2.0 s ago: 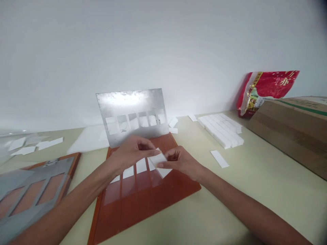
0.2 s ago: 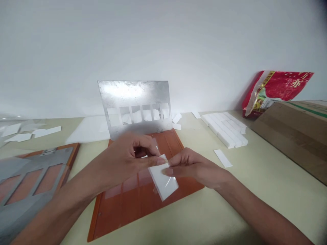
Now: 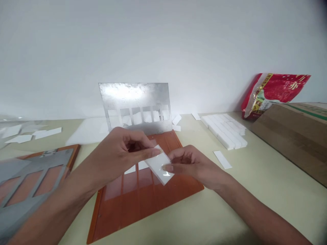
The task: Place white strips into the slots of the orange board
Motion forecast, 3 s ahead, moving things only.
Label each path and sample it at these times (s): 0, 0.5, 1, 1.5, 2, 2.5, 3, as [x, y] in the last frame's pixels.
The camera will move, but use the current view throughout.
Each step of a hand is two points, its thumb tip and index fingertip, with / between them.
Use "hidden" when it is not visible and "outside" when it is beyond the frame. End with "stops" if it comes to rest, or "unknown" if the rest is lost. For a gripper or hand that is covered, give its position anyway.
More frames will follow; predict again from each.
white strip with glossy film: [160, 165] [165, 176] [164, 179] [164, 179] [165, 171] [167, 169] [172, 153]
left hand: [162, 152]/[155, 158] [167, 160]/[157, 167] [166, 162]/[157, 169] [164, 163]/[157, 171] [164, 156]/[157, 164] [166, 154]/[159, 162] [159, 140]/[155, 152]
right hand: [164, 172]/[164, 175] [166, 176]/[168, 180] [168, 183]/[178, 184] [173, 173]/[174, 185] [169, 170]/[166, 176] [166, 173]/[186, 182] [171, 155]/[181, 166]

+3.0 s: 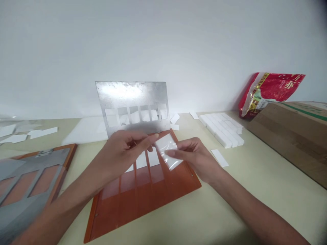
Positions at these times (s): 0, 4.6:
white strip with glossy film: [169, 152] [226, 152]
right hand: [168, 153]/[178, 164] [229, 138]/[214, 145]

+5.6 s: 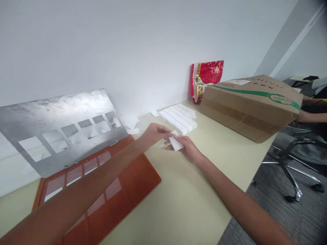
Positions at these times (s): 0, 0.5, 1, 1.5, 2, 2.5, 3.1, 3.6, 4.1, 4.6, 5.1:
left hand: [175, 134]/[174, 135] [173, 139]/[169, 135] [108, 200]/[108, 199] [101, 194]/[110, 189] [103, 180]/[110, 180] [107, 172]/[108, 170] [107, 173]/[107, 170] [106, 172]/[105, 168] [107, 172]/[103, 172] [105, 170]/[102, 168] [95, 179]/[112, 178]
right hand: [174, 134]/[167, 141] [175, 144]/[179, 146] [140, 158]/[139, 154] [114, 173]/[111, 173] [113, 169]/[107, 171] [111, 168]/[106, 160] [114, 174]/[105, 175] [115, 177]/[100, 179] [117, 177]/[110, 179] stops

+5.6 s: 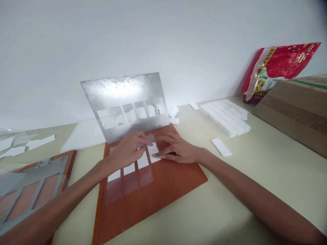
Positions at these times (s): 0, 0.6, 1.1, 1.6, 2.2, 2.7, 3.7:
left hand: [142, 146]/[152, 148] [150, 152]/[149, 151] [151, 141]/[147, 142] unknown

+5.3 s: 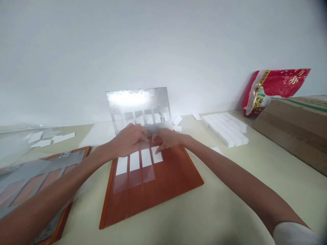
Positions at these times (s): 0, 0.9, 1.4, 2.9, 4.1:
white strip with glossy film: [157, 154] [181, 186] [190, 235] [185, 214] [166, 217]
left hand: [140, 142]/[147, 148] [176, 189]/[174, 194] [185, 239]/[180, 241] [163, 241]/[157, 210] [154, 218]/[151, 228]
right hand: [156, 155]/[154, 145] [185, 193]/[192, 187] outside/[194, 236] [181, 219]/[182, 217] [163, 222]/[166, 222]

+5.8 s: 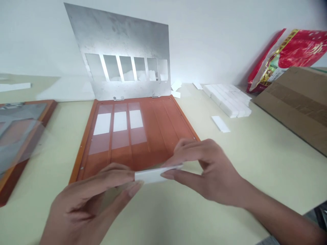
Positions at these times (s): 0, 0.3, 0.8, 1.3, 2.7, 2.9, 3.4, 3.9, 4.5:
white strip with glossy film: [157, 174] [168, 206] [171, 188] [175, 175] [167, 191] [165, 191] [165, 185] [163, 186] [162, 192]
left hand: [132, 182]/[133, 176] [108, 180]/[114, 159] [114, 179]/[119, 162] [123, 178]/[129, 165] [122, 181]/[128, 165] [122, 180]/[128, 164] [133, 186]/[141, 175] [152, 193]/[153, 194] [147, 201]/[158, 201]
right hand: [171, 179]/[166, 176] [171, 205]/[165, 201] [170, 193]/[165, 192] [173, 180]/[176, 179] [168, 201]/[166, 194] [169, 196]/[166, 195] [169, 186]/[176, 189] [167, 192]/[170, 186] [167, 204]/[169, 192]

